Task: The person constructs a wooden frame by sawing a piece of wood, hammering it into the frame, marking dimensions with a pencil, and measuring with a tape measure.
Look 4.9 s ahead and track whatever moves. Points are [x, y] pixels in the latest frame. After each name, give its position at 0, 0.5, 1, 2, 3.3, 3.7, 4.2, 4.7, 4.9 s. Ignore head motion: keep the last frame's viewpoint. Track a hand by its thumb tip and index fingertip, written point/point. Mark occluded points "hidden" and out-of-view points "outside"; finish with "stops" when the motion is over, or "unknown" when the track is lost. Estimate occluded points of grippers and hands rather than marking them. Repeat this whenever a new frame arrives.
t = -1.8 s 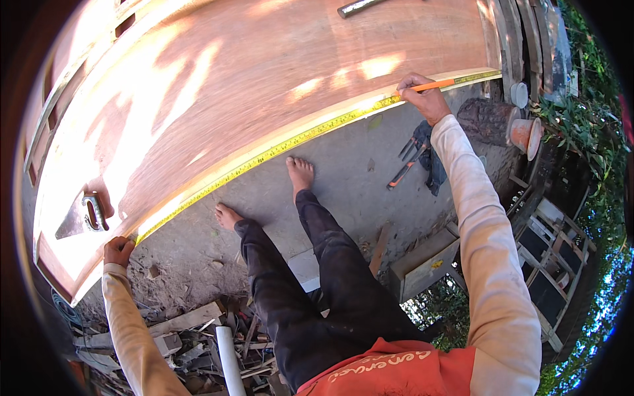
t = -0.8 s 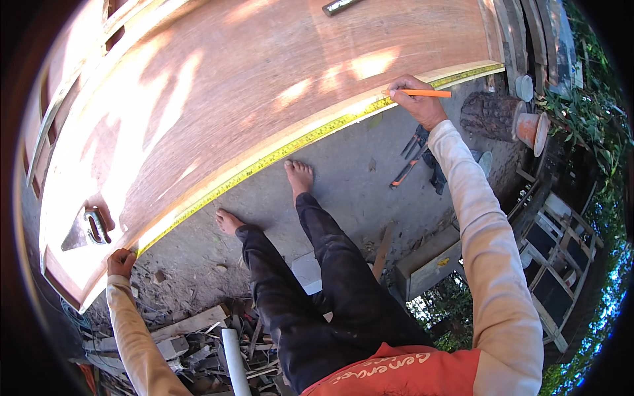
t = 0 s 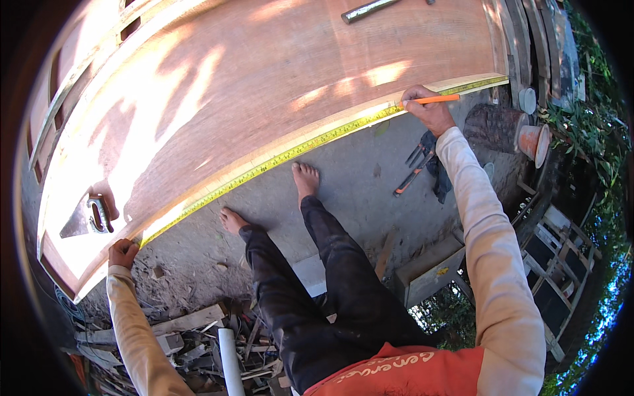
yellow tape measure: [297, 150] [267, 168] [165, 290] [98, 305] [102, 292] stops
orange carpenter's pencil: [432, 100] [418, 105] [343, 337] [131, 339] [100, 310] [94, 298] stops
left hand: [134, 245]/[131, 248] [132, 264]/[128, 265] [132, 281]/[134, 277] [87, 311]/[87, 309] [89, 298]/[89, 298] stops
right hand: [404, 103]/[403, 102] [389, 110]/[390, 108] [325, 334]/[327, 332] [134, 339]/[135, 337] [100, 307]/[99, 304] [95, 298]/[95, 295] stops

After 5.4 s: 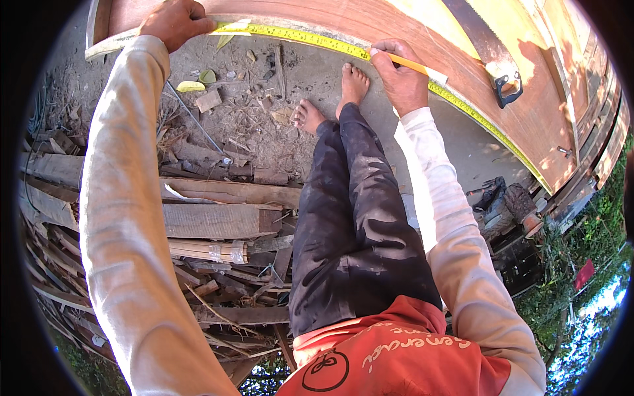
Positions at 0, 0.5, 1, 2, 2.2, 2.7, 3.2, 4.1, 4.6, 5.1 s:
yellow tape measure: [359, 52] [356, 52] [357, 53] [356, 50] [356, 48] [361, 51] [366, 77] [469, 331] [559, 326] [548, 316]
orange carpenter's pencil: [410, 64] [409, 62] [410, 61] [410, 56] [410, 55] [411, 55] [416, 51] [531, 277] [560, 322] [573, 290]
left hand: [210, 23]/[191, 26] [210, 21]/[193, 21] [209, 23]/[193, 23] [208, 21]/[190, 24] [204, 19]/[193, 19] [204, 24]/[201, 24] [205, 59]/[196, 60] outside [526, 350]/[536, 336] [491, 360]/[493, 352]
right hand: [374, 53]/[374, 50] [372, 51]/[373, 48] [372, 49]/[373, 48] [372, 46]/[373, 44] [373, 45]/[373, 43] [375, 47]/[376, 46] [375, 44]/[374, 41] [541, 268]/[540, 262] [563, 320]/[567, 314] [581, 284]/[583, 283]

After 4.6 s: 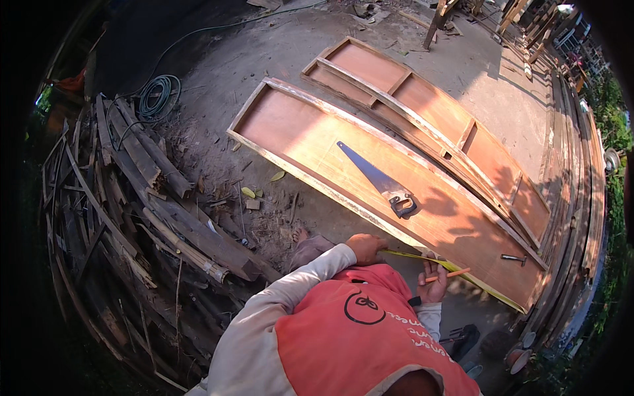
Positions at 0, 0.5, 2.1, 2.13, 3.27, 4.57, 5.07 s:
yellow tape measure: [426, 257] [417, 265] [346, 231] [346, 232] [379, 260] [296, 179] [290, 171]
orange carpenter's pencil: [448, 275] [481, 280] [361, 211] [363, 215] [461, 277] [366, 214] [362, 203]
left hand: [379, 260]/[384, 249] [345, 267]/[344, 256] [348, 238]/[351, 234] [347, 237]/[352, 235] [319, 236]/[320, 236] [296, 178]/[295, 177] [299, 174]/[297, 173]
right hand: [442, 265]/[440, 256] [486, 269]/[483, 262] [352, 222]/[355, 224] [353, 225]/[356, 227] [460, 289]/[456, 265] [361, 229]/[365, 218] [357, 216]/[361, 208]

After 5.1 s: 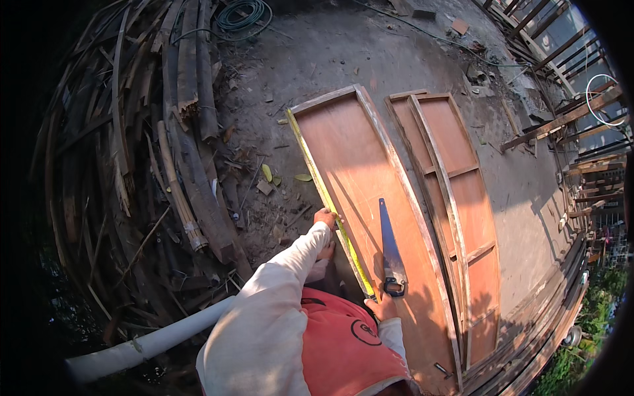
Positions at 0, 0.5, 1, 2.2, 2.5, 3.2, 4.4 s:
yellow tape measure: [332, 210] [334, 210] [344, 212] [363, 175] [479, 171] [466, 339] [490, 355]
orange carpenter's pencil: [376, 291] [378, 296] [378, 288] [389, 270] [430, 270] [470, 356] [486, 364]
left hand: [336, 215]/[334, 209] [334, 220]/[334, 217] [339, 308]/[336, 300] [380, 267]/[380, 263] [424, 267]/[425, 266] [432, 270]/[429, 269] [480, 321]/[479, 321]
right hand: [366, 301]/[373, 293] [364, 303]/[372, 295] [366, 292]/[378, 278] [381, 278]/[383, 262] [429, 271]/[424, 268] [474, 350]/[471, 352] [489, 358]/[487, 359]

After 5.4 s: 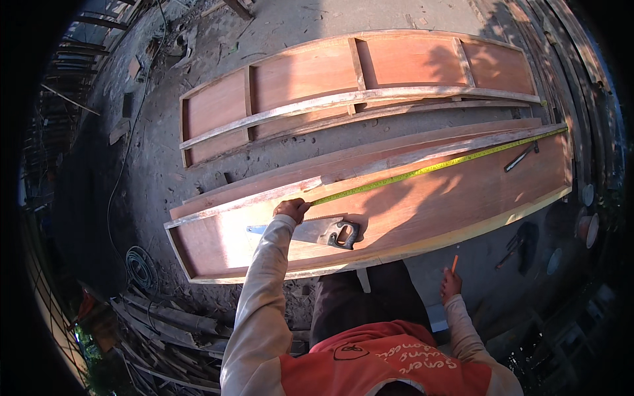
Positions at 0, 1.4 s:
yellow tape measure: [426, 170] [258, 211]
orange carpenter's pencil: [454, 265] [259, 242]
left hand: [309, 204]/[304, 207] [205, 221]/[202, 216]
right hand: [449, 266]/[444, 269] [256, 241]/[257, 238]

